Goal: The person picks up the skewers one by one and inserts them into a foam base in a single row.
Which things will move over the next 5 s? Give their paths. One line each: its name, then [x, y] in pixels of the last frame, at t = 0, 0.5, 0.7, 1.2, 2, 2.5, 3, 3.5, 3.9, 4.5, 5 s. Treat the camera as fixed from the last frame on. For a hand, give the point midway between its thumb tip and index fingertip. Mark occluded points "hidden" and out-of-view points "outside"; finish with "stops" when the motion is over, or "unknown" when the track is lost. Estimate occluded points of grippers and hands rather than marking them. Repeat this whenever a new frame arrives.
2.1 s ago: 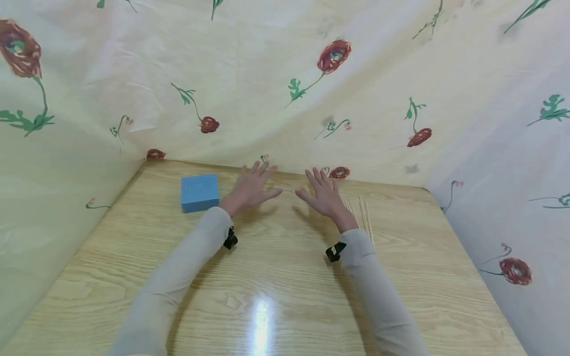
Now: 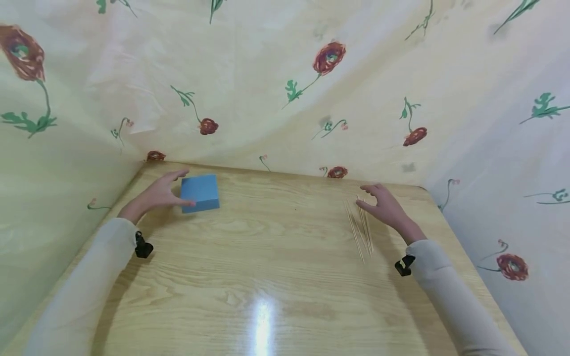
blue foam block: [200, 193] [200, 194] [201, 194] [203, 193] [224, 193] [239, 195] [252, 199] [260, 202] [268, 204] stops
left hand: [201, 187] [201, 190] [200, 191] [203, 190] [224, 190] [239, 192] [253, 196] [263, 198] [270, 200] stops
right hand: [368, 194] [376, 202] [377, 205] [378, 211] [377, 214] [376, 214] [375, 214] [376, 214] [376, 214] [379, 214] [381, 218]

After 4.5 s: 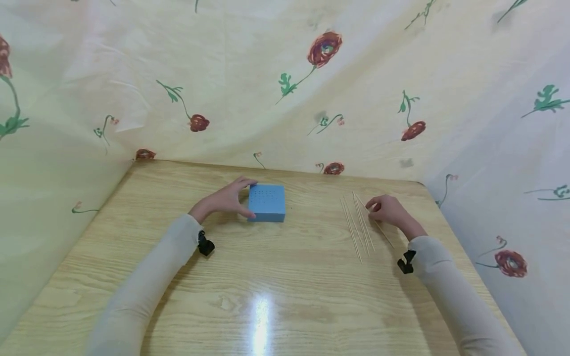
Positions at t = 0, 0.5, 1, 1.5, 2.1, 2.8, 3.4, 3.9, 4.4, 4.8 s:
right hand: [377, 211] [379, 215] [379, 217] [379, 218] [379, 221] [380, 221] [382, 220] [385, 219] [386, 219] [382, 216]

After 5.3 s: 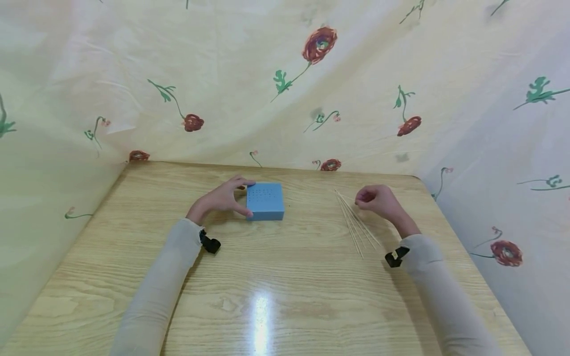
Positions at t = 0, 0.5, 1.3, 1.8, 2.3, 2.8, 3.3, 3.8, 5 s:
thin wooden skewer: [362, 205] [355, 195] [349, 181] [340, 171] [319, 160] [298, 154] [284, 157] [273, 163] [257, 171]
right hand: [366, 202] [360, 193] [358, 178] [348, 169] [327, 161] [305, 155] [292, 159] [281, 164] [266, 173]

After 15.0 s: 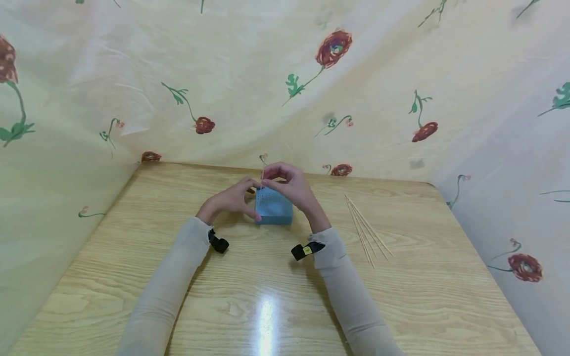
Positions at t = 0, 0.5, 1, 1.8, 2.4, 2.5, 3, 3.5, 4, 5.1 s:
right hand: [272, 178] [292, 169] [331, 175] [370, 203] [372, 212] [373, 214] [372, 215] [375, 214] [380, 216] [384, 221]

